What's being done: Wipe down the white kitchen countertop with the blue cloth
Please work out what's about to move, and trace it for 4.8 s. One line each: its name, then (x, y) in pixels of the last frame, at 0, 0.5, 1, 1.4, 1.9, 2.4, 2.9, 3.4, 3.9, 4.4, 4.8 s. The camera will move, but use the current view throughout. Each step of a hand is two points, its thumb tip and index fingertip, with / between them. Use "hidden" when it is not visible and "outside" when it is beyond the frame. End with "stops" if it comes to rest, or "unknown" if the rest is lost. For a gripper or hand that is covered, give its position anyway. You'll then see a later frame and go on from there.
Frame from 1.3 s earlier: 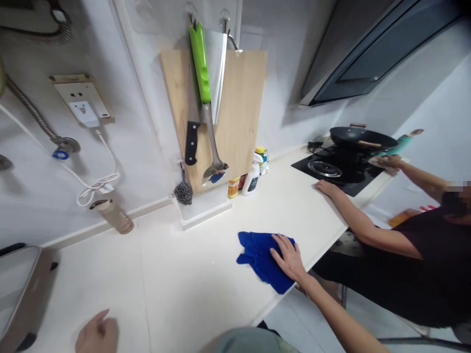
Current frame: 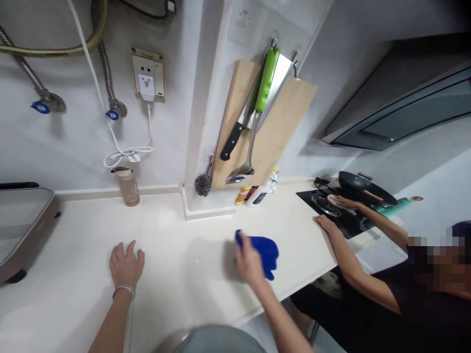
blue cloth: hidden (220, 272) (221, 273) (220, 264) (200, 259) (199, 270) (205, 266) (255, 267) (264, 254) (269, 235) (254, 239)
left hand: (139, 250)/(134, 242) (162, 256)/(164, 249) (195, 274)/(194, 279) (193, 246)/(193, 251) (178, 277)/(175, 278) (183, 269)/(185, 258) (193, 272)/(197, 255) (167, 242)/(161, 234) (164, 239)/(156, 229) (165, 238)/(159, 226) (163, 239)/(156, 229)

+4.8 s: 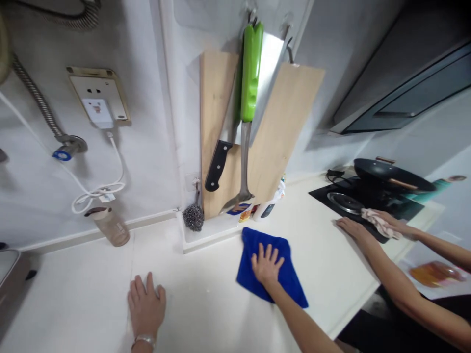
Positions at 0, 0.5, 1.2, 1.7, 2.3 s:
blue cloth: (269, 267) (263, 333) (173, 320) (164, 253) (168, 302)
left hand: (158, 289)/(148, 275) (138, 308)/(133, 291) outside/(81, 337) outside/(83, 337) outside/(79, 340)
right hand: (255, 257)/(261, 245) (248, 325)/(243, 299) (153, 326)/(151, 295) (156, 247)/(161, 231) (150, 301)/(153, 277)

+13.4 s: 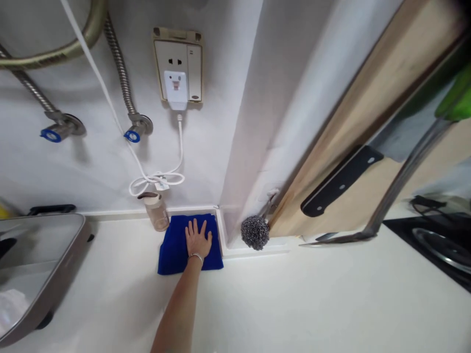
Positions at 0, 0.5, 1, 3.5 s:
blue cloth: (191, 243) (188, 252) (199, 325) (118, 272)
left hand: (208, 233)/(205, 221) (207, 246)/(204, 233) (227, 316)/(221, 291) (145, 257)/(137, 244)

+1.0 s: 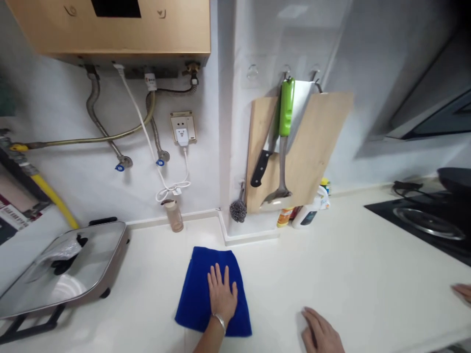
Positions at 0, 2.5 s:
blue cloth: (213, 292) (151, 262)
left hand: (233, 285)/(227, 267) (169, 250)/(162, 243)

